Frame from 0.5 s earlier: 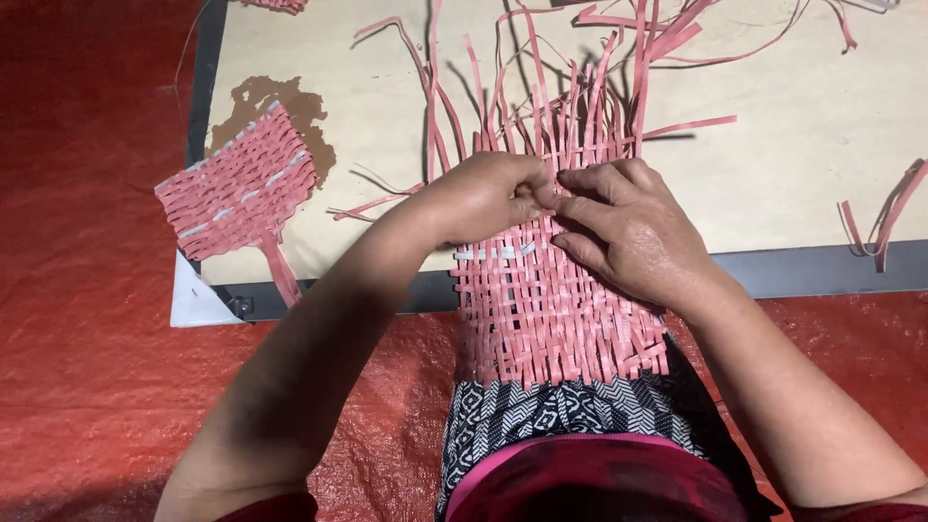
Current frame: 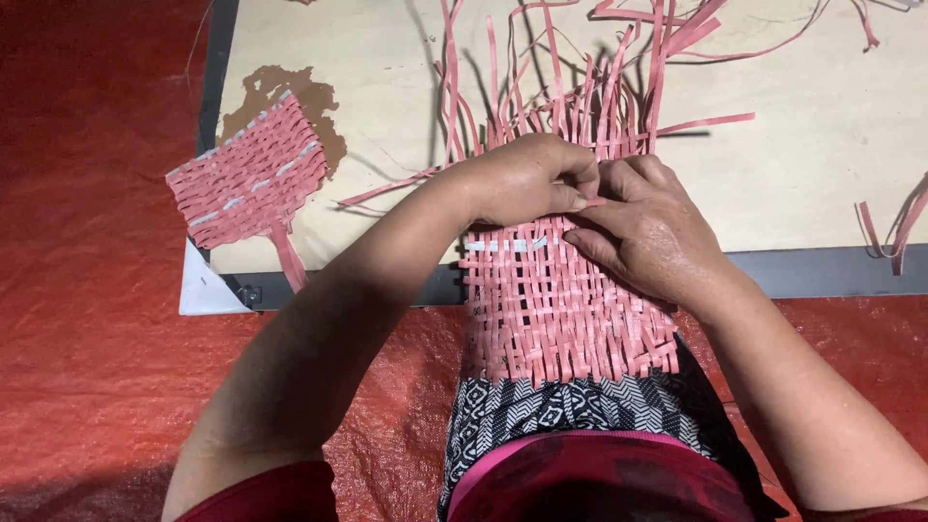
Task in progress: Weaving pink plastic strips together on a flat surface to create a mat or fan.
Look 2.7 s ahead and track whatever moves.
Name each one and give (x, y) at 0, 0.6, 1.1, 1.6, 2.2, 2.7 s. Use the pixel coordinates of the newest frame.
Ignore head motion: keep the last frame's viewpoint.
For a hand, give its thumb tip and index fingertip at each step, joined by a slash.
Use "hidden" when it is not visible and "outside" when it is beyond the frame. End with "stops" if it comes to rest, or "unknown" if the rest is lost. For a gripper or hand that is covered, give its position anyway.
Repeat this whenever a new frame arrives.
pink plastic weaving strip: (592, 200) (577, 215) (523, 212) (544, 204) (534, 213) (537, 211)
left hand: (578, 203)/(584, 207) (555, 212)/(556, 217) (515, 205)/(504, 203) (530, 207)/(536, 205) (525, 204)/(527, 206) (524, 201)/(529, 205)
right hand: (574, 238)/(580, 218) (578, 236)/(574, 204) (577, 235)/(574, 202) (578, 235)/(576, 201) (578, 235)/(576, 201) (580, 234)/(575, 193)

